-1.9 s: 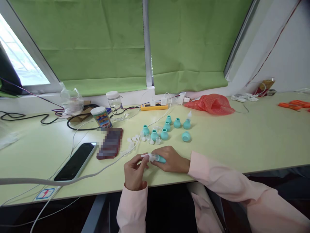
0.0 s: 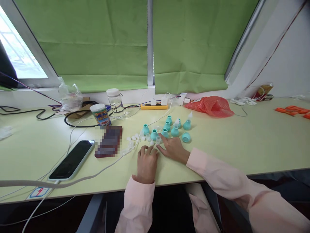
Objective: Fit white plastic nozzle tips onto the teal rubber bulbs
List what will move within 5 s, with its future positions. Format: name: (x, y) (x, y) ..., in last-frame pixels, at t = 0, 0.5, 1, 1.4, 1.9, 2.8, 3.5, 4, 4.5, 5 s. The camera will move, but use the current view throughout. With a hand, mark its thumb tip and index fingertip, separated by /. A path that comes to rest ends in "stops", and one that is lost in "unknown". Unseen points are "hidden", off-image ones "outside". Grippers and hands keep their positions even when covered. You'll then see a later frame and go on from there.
clear plastic connector: (159, 140) (159, 149) (158, 152) (158, 153) (158, 153) (159, 153) (160, 153) (159, 150) (156, 156) (151, 156)
left hand: (156, 153)/(159, 152) (151, 152)/(152, 147) (153, 155)/(155, 148) (153, 154)/(153, 150) (152, 155)/(153, 153) (154, 157)/(155, 154) (155, 156)/(158, 153) (156, 156)/(159, 153) (155, 156)/(155, 151) (150, 155)/(150, 152)
right hand: (158, 146)/(159, 134) (158, 152)/(159, 149) (157, 155)/(154, 151) (156, 158)/(153, 152) (156, 157)/(154, 151) (156, 157)/(154, 152) (157, 156)/(155, 152) (157, 155)/(155, 150) (156, 161)/(151, 154) (174, 137)/(175, 142)

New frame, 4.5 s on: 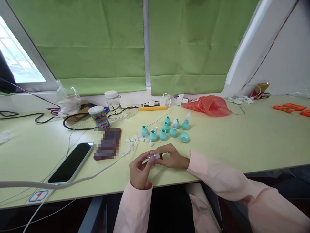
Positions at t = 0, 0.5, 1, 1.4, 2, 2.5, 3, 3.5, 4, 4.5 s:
teal rubber bulb: (185, 137) (185, 137) (185, 136) (188, 121) (159, 156) (163, 152) (159, 161) (158, 164) (159, 162) (159, 156)
clear plastic connector: (155, 157) (149, 157) (148, 155) (143, 153) (143, 152) (150, 156) (149, 162) (149, 160) (149, 159) (149, 158)
left hand: (153, 157)/(153, 152) (149, 156)/(149, 153) (148, 155)/(146, 151) (147, 154)/(141, 150) (143, 152)/(140, 149) (148, 155)/(152, 151) (142, 153)/(146, 164) (144, 155)/(146, 164) (147, 155)/(150, 161) (143, 148)/(149, 150)
right hand: (154, 162)/(149, 155) (172, 138)/(173, 142) (182, 137)/(186, 134) (183, 125)/(192, 120) (161, 162)/(155, 152) (165, 157)/(159, 148) (157, 165)/(154, 158) (158, 164)/(154, 162) (158, 170)/(157, 168) (153, 165)/(154, 159)

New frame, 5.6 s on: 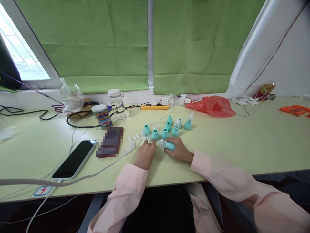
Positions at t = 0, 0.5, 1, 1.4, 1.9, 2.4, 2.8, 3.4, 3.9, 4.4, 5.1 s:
teal rubber bulb: (170, 146) (168, 153) (168, 155) (168, 157) (169, 153) (186, 132) (184, 133) stops
white nozzle tip: hidden (152, 151) (152, 152) (153, 154) (152, 151) (188, 123) stops
clear plastic connector: (161, 144) (159, 151) (159, 153) (160, 154) (159, 151) (187, 126) stops
clear plastic connector: hidden hidden hidden hidden hidden hidden hidden (139, 144) (138, 155) (139, 156) (140, 157)
left hand: (150, 148)/(154, 144) (152, 152)/(152, 150) (154, 155)/(153, 151) (155, 155)/(155, 151) (154, 154)/(154, 150) (134, 158)/(134, 154) (134, 154)/(138, 147) (140, 156)/(142, 148) (135, 159)/(138, 152) (140, 158)/(140, 153) (141, 158)/(143, 155)
right hand: (165, 148)/(165, 148) (161, 158)/(158, 150) (160, 158)/(158, 151) (160, 160)/(158, 153) (162, 156)/(160, 151) (185, 129)/(188, 125) (184, 130)/(189, 121) (152, 148)/(151, 146) (151, 147)/(150, 147) (149, 149)/(149, 150) (145, 158)/(140, 155)

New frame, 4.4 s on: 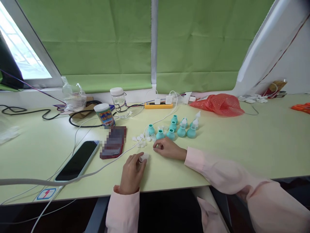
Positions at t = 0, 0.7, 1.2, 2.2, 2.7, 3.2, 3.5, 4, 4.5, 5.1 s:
teal rubber bulb: (160, 135) (160, 135) (160, 135) (160, 135) (160, 135) (160, 135) (160, 135) (159, 138) (154, 145) (159, 155)
clear plastic connector: (144, 157) (145, 158) (145, 159) (150, 159) (150, 159) (150, 158) (149, 159) (149, 160) (147, 161) (145, 160)
left hand: (145, 159)/(145, 154) (147, 160)/(148, 157) (147, 160)/(149, 158) (149, 161)/(150, 156) (149, 163)/(151, 159) (149, 163)/(150, 151) (149, 163)/(151, 152) (149, 165)/(150, 156) (147, 164)/(149, 158) (148, 164)/(147, 156)
right hand: (155, 150)/(154, 151) (151, 160)/(145, 156) (151, 161)/(145, 158) (158, 136)/(156, 134) (164, 130)/(163, 126) (165, 136)/(160, 128) (166, 137)/(159, 129) (164, 140)/(158, 129) (158, 153)/(152, 141) (161, 163)/(156, 154)

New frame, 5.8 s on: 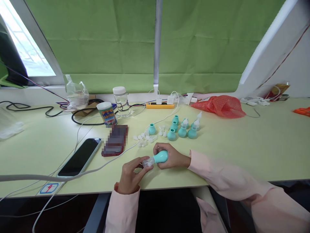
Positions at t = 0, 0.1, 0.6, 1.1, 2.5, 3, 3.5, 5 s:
teal rubber bulb: (161, 157) (161, 157) (160, 159) (161, 166) (141, 170) (142, 167) (145, 169) (145, 172)
white nozzle tip: hidden hidden hidden hidden hidden (158, 137) (155, 153) (156, 157)
clear plastic connector: (148, 162) (148, 164) (149, 165) (149, 169) (136, 156) (147, 159) (152, 160) (153, 163)
left hand: (151, 166)/(149, 160) (151, 166)/(150, 160) (151, 168)/(151, 161) (153, 172)/(153, 164) (137, 154)/(143, 156) (153, 161)/(148, 158) (155, 163)/(154, 155) (156, 166)/(159, 158)
right hand: (159, 166)/(157, 157) (159, 166)/(156, 157) (158, 170)/(155, 161) (158, 171)/(155, 164) (160, 136)/(161, 131) (160, 138)/(160, 139) (158, 154)/(155, 149) (162, 159)/(157, 155)

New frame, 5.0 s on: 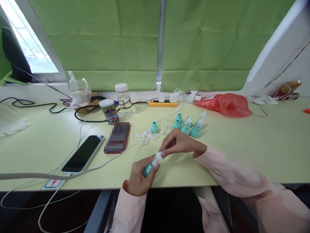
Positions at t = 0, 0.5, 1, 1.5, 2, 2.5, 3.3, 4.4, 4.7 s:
teal rubber bulb: (147, 170) (147, 168) (148, 168) (159, 170) (175, 167) (212, 134) stops
white nozzle tip: (159, 156) (157, 154) (158, 153) (169, 158) (183, 150) (217, 124) (221, 123) stops
clear plastic connector: (155, 162) (154, 160) (155, 159) (165, 165) (179, 157) (215, 127) (218, 127) stops
clear plastic connector: hidden hidden hidden hidden hidden (147, 140) (153, 149) (155, 156) (155, 156)
left hand: (159, 165)/(161, 157) (157, 162)/(157, 154) (157, 163)/(159, 153) (167, 167)/(166, 159) (183, 168)/(178, 150) (149, 154)/(152, 145) (153, 154)/(156, 153) (155, 159)/(155, 153) (155, 159)/(155, 154)
right hand: (164, 157)/(159, 153) (160, 157)/(158, 152) (161, 156)/(158, 152) (169, 166)/(165, 159) (183, 153)/(179, 153) (213, 125)/(217, 127) (174, 140)/(172, 140) (160, 155)/(156, 154) (160, 155)/(157, 154)

